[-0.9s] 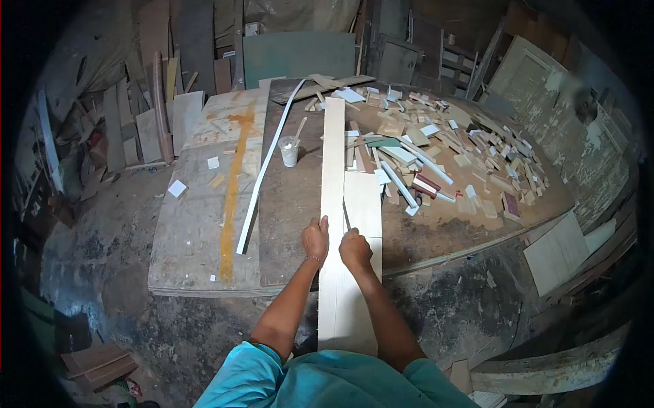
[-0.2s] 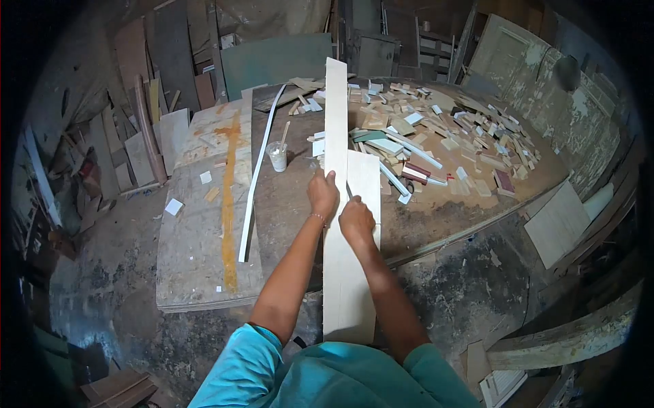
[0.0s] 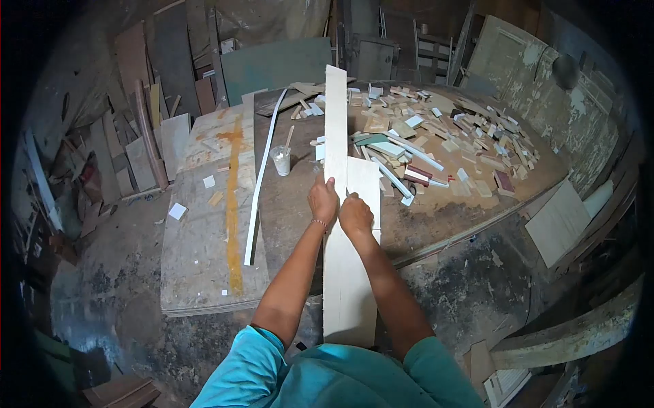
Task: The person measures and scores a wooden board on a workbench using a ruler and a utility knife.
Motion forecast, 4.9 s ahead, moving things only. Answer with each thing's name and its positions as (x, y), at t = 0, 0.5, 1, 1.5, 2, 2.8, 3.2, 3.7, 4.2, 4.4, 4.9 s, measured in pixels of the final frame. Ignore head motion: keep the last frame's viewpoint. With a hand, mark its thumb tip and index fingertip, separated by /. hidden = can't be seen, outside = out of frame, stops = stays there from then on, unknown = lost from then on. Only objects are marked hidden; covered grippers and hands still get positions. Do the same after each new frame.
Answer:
pale notched plywood board: (342, 208) (337, 212) (332, 208) (333, 207) (336, 208) (330, 206) (329, 207) (331, 206) (329, 206) stops
long-bladed knife: (348, 194) (344, 202) (339, 197) (341, 197) (345, 199) (337, 198) (335, 206) (337, 200) (333, 202) (329, 211) (330, 210)
left hand: (332, 179)/(325, 182) (328, 187)/(320, 194) (324, 184)/(317, 189) (326, 181)/(318, 187) (327, 182)/(319, 187) (320, 182)/(313, 188) (316, 182)/(309, 191) (319, 182)/(314, 188) (316, 180)/(309, 189) stops
right hand: (350, 201)/(353, 202) (344, 210)/(348, 212) (338, 204)/(342, 205) (341, 205)/(345, 208) (343, 212)/(347, 213) (337, 208)/(341, 211) (335, 219)/(341, 223) (336, 209)/(340, 213) (333, 213)/(337, 215) (331, 228)/(335, 231) (332, 229)/(335, 230)

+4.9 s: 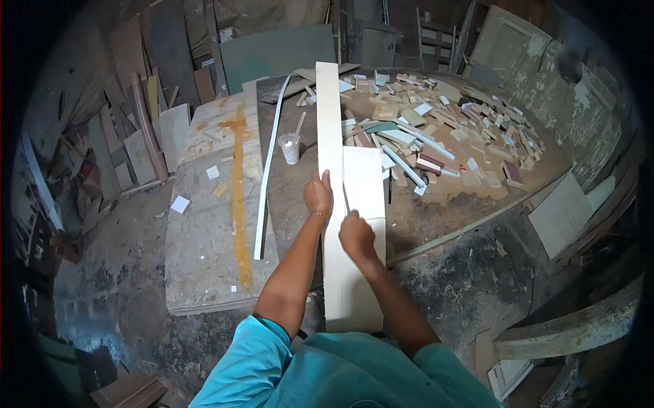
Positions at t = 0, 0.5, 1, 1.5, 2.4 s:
long-bladed knife: (346, 201) (345, 204) (351, 207) (354, 217) (348, 206)
right hand: (349, 221)/(352, 222) (349, 223)/(352, 224) (352, 224)/(357, 228) (357, 236)/(361, 235) (350, 224)/(355, 225)

